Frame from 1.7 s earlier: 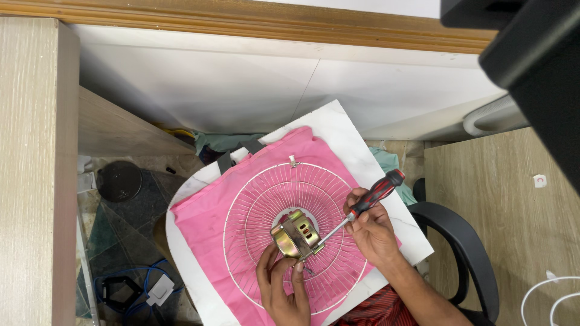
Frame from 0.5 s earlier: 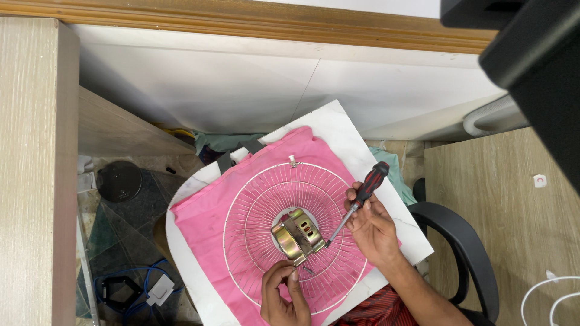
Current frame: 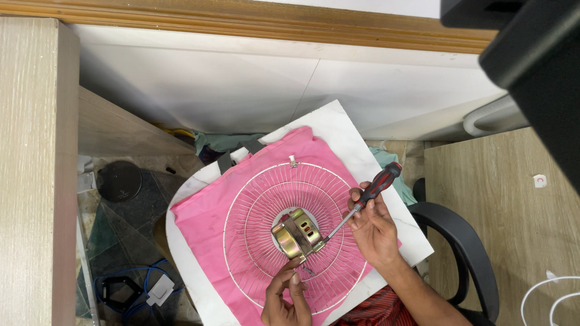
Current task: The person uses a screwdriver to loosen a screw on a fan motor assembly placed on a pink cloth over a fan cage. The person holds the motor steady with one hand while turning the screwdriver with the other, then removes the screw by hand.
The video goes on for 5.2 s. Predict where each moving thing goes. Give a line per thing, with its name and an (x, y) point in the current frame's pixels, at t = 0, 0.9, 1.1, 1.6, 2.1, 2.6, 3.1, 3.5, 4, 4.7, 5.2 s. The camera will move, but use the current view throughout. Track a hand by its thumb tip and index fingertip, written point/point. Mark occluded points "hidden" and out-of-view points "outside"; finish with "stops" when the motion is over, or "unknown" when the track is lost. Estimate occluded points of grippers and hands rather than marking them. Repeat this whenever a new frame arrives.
red and black screwdriver: (364, 199) (363, 199) (363, 199) (366, 203) (370, 201) (369, 201) (374, 200) (373, 200) (372, 200) (370, 202) (361, 211)
long metal screw: (308, 269) (308, 269) (308, 269) (308, 269) (308, 269) (308, 269) (308, 269) (308, 269) (308, 269) (309, 270) (327, 266)
small dark metal nut: (326, 240) (323, 239) (322, 239) (324, 242) (327, 240) (332, 243) (333, 236) (330, 237) (330, 238) (339, 248) (336, 267)
left hand: (294, 274)/(290, 272) (301, 275)/(295, 274) (301, 276)/(297, 274) (303, 276)/(299, 275) (302, 276)/(298, 274) (302, 274)/(298, 272) (302, 275)/(298, 272) (303, 275)/(298, 273) (303, 275)/(298, 273) (305, 274)/(302, 272) (322, 276)/(318, 273)
right hand: (370, 201)/(363, 186) (368, 203)/(360, 187) (368, 202)/(361, 187) (372, 204)/(365, 194) (378, 200)/(370, 191) (378, 199)/(367, 191) (384, 198)/(376, 189) (381, 198)/(373, 190) (379, 198)/(372, 191) (381, 199)/(367, 194) (370, 209)/(356, 203)

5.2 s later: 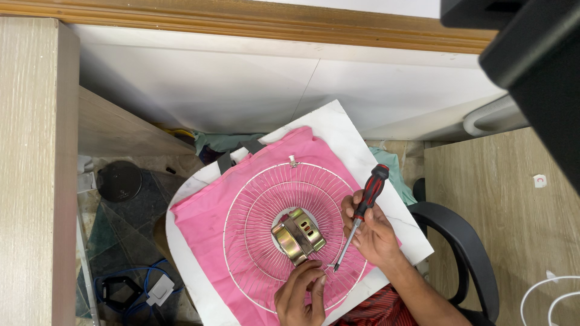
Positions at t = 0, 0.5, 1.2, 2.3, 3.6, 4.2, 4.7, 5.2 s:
red and black screwdriver: (362, 211) (355, 216) (362, 207) (353, 233) (353, 253) (349, 250) (349, 251) (344, 252)
small dark metal nut: (336, 267) (324, 273) hidden hidden hidden hidden hidden hidden
right hand: (370, 209)/(356, 203) (363, 218)/(351, 210) (365, 205)/(355, 200) (338, 250)/(338, 242) (331, 270)/(332, 262) (330, 273)/(327, 256) stops

